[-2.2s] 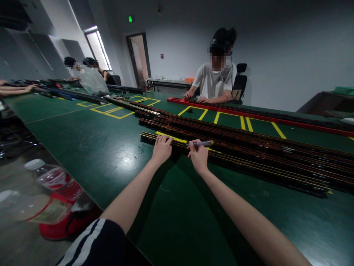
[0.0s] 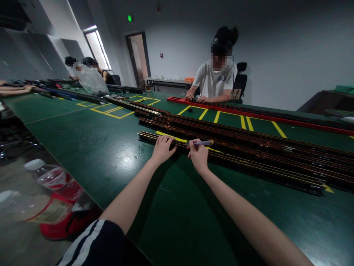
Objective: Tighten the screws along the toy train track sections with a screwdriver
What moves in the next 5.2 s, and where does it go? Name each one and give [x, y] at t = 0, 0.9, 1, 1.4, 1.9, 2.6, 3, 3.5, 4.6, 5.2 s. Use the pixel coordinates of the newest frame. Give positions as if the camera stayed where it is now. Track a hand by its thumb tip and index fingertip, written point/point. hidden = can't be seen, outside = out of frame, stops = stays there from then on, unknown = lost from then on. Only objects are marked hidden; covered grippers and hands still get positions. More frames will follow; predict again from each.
long black and gold track section: [213, 157] [214, 157] [214, 158] [214, 158] [214, 157] [208, 156] stops

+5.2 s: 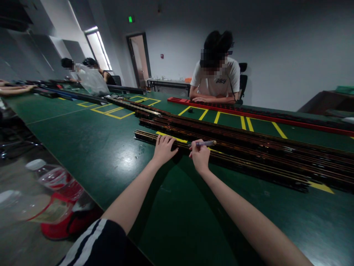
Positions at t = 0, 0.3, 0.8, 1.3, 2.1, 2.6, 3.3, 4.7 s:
long black and gold track section: [206, 155] [206, 155] [201, 154] [198, 153] [197, 153] stops
left hand: [176, 148]/[177, 141] [175, 147]/[176, 141] [172, 146]/[178, 140] [170, 146]/[178, 140] [169, 146]/[177, 140] [167, 147]/[177, 141] [175, 147]/[177, 141] [175, 147]/[180, 142]

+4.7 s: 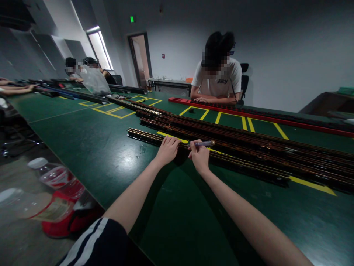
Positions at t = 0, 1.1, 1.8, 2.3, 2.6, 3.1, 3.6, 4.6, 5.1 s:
long black and gold track section: [196, 152] [192, 151] [192, 151] [192, 151] [191, 151] [189, 150] [186, 150] stops

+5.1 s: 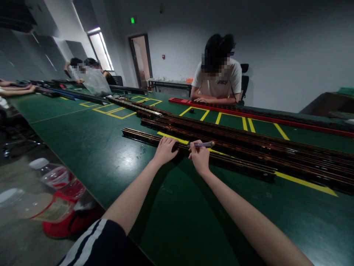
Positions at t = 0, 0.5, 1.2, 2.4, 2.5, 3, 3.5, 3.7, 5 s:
long black and gold track section: [186, 150] [186, 150] [187, 150] [180, 148] [179, 147] [177, 148] [175, 147] stops
left hand: [177, 149]/[178, 142] [177, 149]/[178, 142] [177, 149]/[178, 142] [172, 147]/[180, 142] [171, 147]/[180, 142] [170, 147]/[178, 142] stops

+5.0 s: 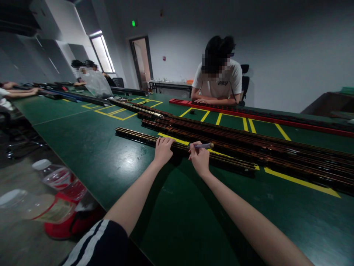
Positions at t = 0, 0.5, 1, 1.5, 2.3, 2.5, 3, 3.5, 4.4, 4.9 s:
left hand: [167, 148]/[176, 143] [173, 149]/[178, 143] [174, 149]/[179, 143] [171, 148]/[178, 143] [175, 149]/[178, 142] stops

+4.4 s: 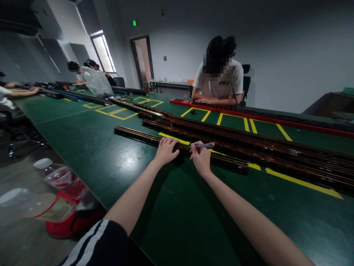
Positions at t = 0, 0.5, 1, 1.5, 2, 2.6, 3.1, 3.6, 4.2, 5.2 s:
long black and gold track section: [170, 146] [170, 146] [170, 146] [170, 146] [170, 146] [169, 146] [169, 146] [165, 145] [161, 143] [161, 143]

